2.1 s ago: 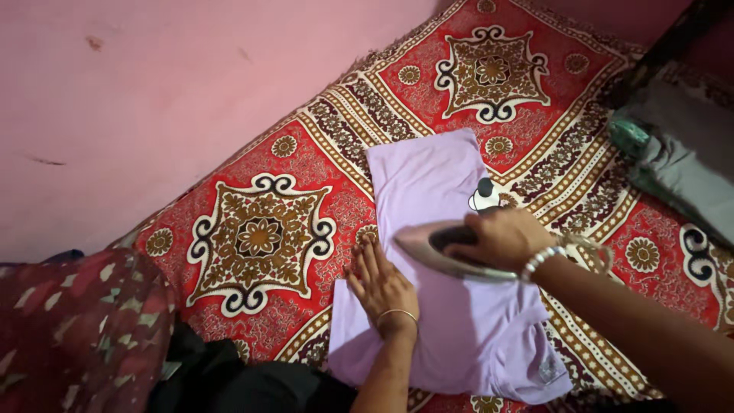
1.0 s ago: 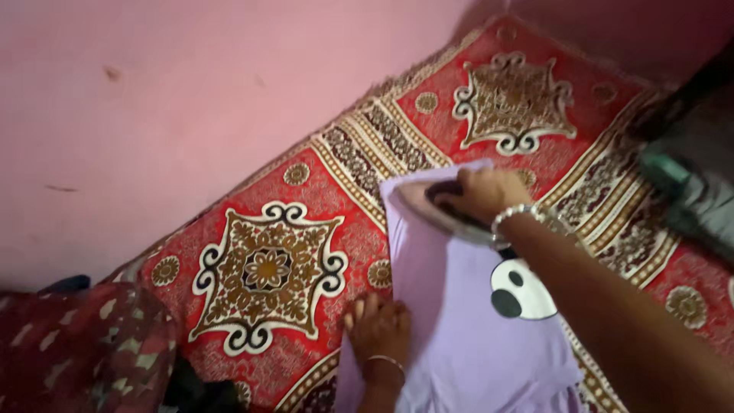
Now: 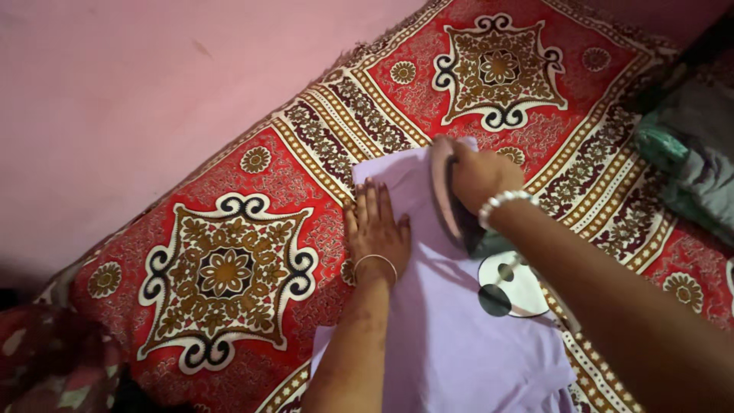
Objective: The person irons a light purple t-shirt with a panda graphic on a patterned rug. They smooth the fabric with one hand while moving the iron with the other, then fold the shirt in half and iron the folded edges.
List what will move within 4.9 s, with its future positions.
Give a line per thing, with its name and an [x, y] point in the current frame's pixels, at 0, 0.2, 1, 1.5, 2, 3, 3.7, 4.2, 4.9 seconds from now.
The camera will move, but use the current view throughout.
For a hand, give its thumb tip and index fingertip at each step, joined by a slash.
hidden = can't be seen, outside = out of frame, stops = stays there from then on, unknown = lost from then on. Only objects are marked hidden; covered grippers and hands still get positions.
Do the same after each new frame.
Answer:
pink and black clothes iron: [461, 197] [486, 228] [485, 196] [437, 215] [443, 228] [443, 243] [445, 389] [447, 393] [449, 400]
left hand: [406, 215]/[378, 180] [409, 216]/[381, 181] [407, 220]/[381, 188] [389, 218]/[377, 190] [389, 220]/[380, 190] [389, 230]/[374, 199] [364, 324]/[359, 317] [367, 316]/[356, 318] [379, 332]/[353, 304]
right hand: [460, 161]/[452, 144] [492, 195]/[489, 183] [487, 169]/[487, 151] [440, 185]/[433, 169] [437, 209]/[435, 182] [444, 216]/[437, 193] [451, 365]/[441, 334] [461, 370]/[443, 337] [468, 381]/[447, 341]

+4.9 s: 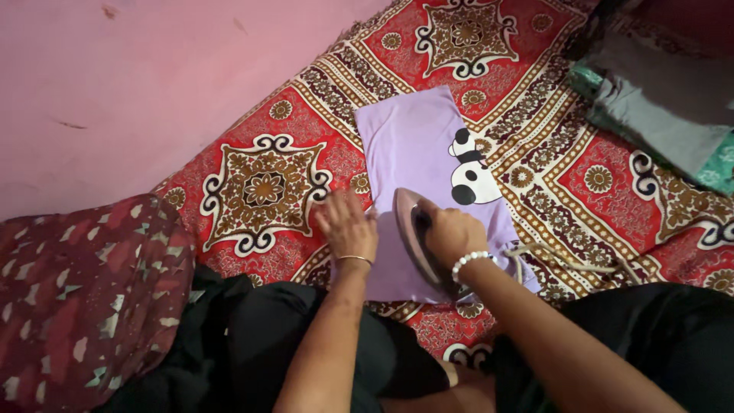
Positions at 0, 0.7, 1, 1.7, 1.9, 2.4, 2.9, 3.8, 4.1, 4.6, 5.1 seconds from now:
pink and black clothes iron: [423, 242] [425, 244] [432, 245] [471, 205] [469, 211] [462, 193] [449, 207] [408, 142] [419, 153] [423, 151] [415, 138]
left hand: [373, 216]/[352, 194] [394, 234]/[383, 204] [394, 235]/[376, 205] [395, 223]/[376, 195] [394, 220]/[375, 193] [391, 219]/[374, 192] [394, 214]/[380, 185] [382, 164]/[360, 145] [386, 164]/[363, 144] stops
right hand: [435, 224]/[421, 204] [421, 227]/[424, 216] [430, 247]/[440, 212] [469, 195]/[480, 171] [467, 204]/[478, 179] [457, 181]/[467, 158] [448, 202]/[456, 175] [406, 127]/[411, 108] [413, 142]/[424, 121] [418, 137]/[426, 117] [411, 125]/[417, 105]

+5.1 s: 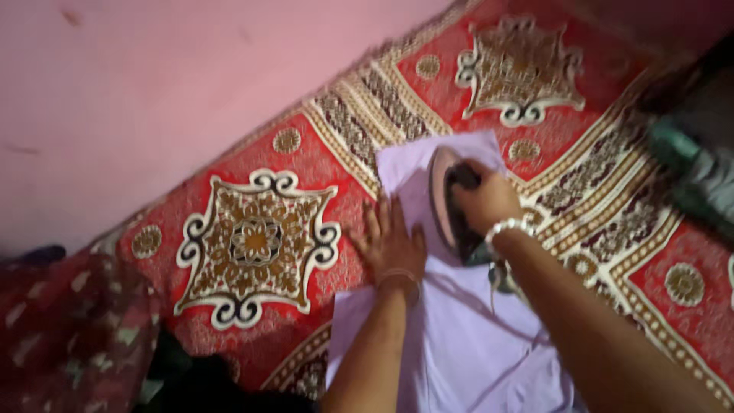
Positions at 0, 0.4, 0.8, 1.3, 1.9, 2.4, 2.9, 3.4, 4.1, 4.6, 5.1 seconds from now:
pink and black clothes iron: [456, 204] [454, 193] [450, 184] [462, 181] [525, 177] [500, 219] [445, 223] [457, 276] [454, 263] [483, 325] [485, 364]
left hand: [417, 224]/[391, 195] [412, 193]/[387, 165] [394, 175]/[377, 150] [385, 181]/[387, 157] [388, 176]/[387, 156] [409, 228]/[389, 186] [408, 243]/[400, 208] [409, 250]/[402, 223] [403, 251]/[400, 222] [413, 275]/[412, 247] [408, 296]/[400, 264]
right hand: [454, 189]/[464, 163] [454, 179]/[464, 151] [449, 164]/[456, 139] [463, 163]/[466, 137] [529, 163]/[532, 138] [499, 214]/[503, 178] [441, 208]/[449, 177] [454, 265]/[464, 228] [448, 251]/[461, 218] [476, 314]/[491, 275] [483, 361]/[497, 317]

